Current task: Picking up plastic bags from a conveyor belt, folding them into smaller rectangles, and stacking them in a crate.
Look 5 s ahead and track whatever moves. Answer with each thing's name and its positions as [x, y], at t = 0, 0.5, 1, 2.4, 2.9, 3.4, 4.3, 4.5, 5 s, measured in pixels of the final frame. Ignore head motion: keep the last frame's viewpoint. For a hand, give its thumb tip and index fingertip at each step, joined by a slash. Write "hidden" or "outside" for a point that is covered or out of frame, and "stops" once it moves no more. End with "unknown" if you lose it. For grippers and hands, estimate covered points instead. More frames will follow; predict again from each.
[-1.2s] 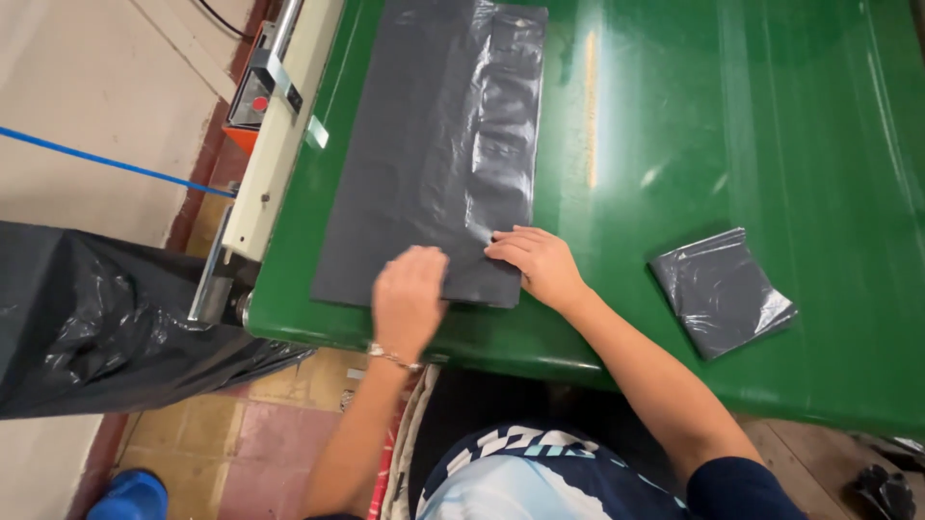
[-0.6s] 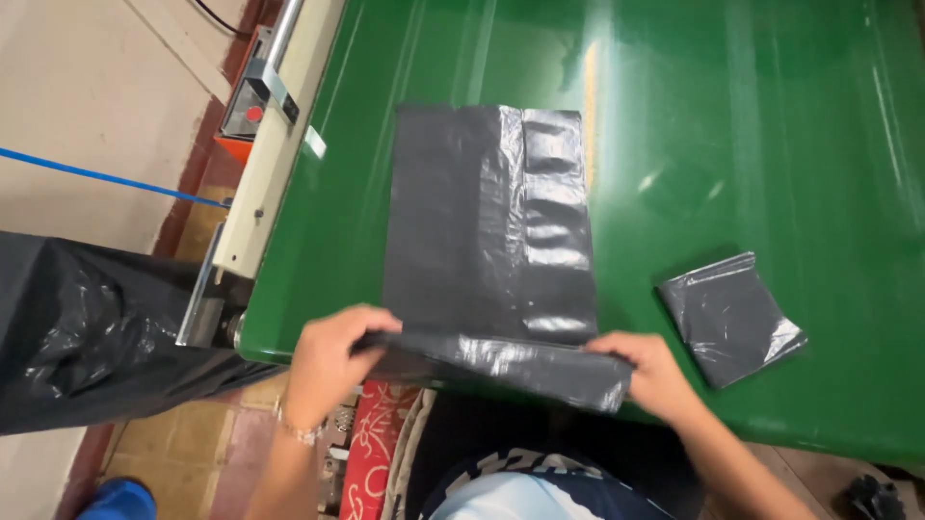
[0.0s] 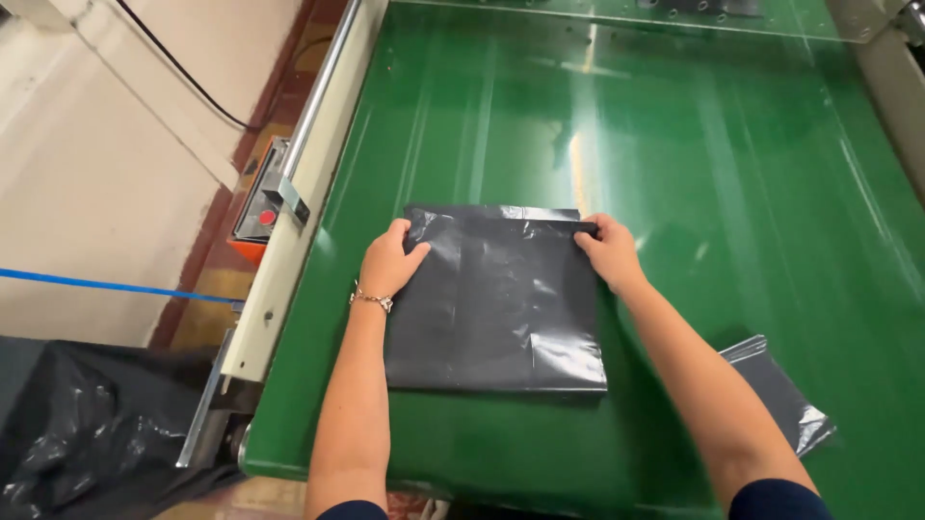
black plastic bag: [496, 300] [501, 287] [501, 283] [543, 399] [548, 358] [664, 407] [776, 407] [865, 481] outside
folded black plastic bag: [778, 393] [778, 393] [778, 393] [778, 393] [778, 393] [778, 393] [764, 430] hidden hidden
left hand: [426, 246]/[411, 231] [414, 240]/[408, 236] [450, 231]/[475, 240] [523, 396]/[521, 424] [514, 334]/[490, 338] [644, 387]/[627, 366] [752, 374]/[740, 348] [853, 451]/[868, 430] outside
right hand: [579, 238]/[578, 233] [560, 221]/[572, 199] [548, 221]/[551, 199] [538, 480]/[520, 460] [572, 384]/[560, 370] [667, 436]/[716, 402] [796, 429]/[888, 394] [879, 464]/outside outside

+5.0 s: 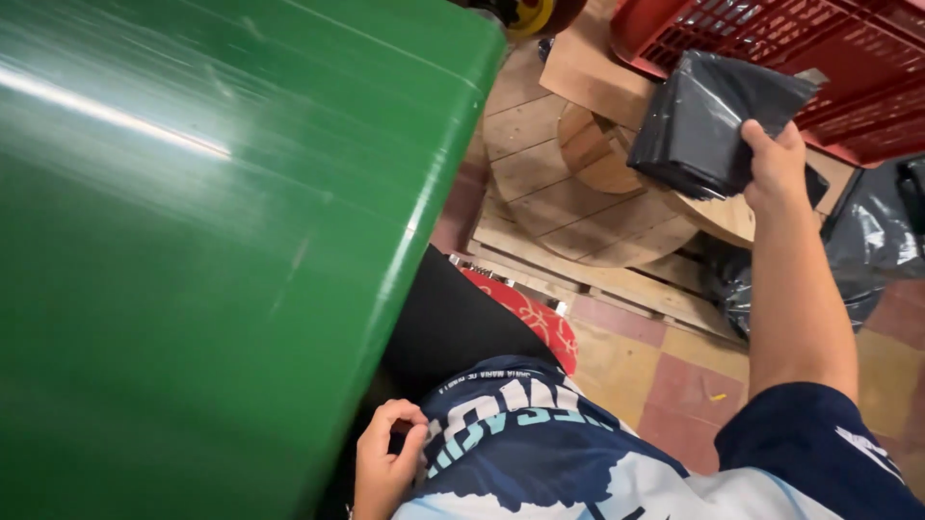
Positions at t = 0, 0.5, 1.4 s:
black plastic bag: [723, 116] [726, 126] [684, 122]
left hand: [420, 427]/[421, 421] [421, 403]/[424, 405] [440, 372]/[443, 374]
right hand: [748, 122]/[756, 109] [746, 136]/[772, 133] [656, 116]/[688, 80]

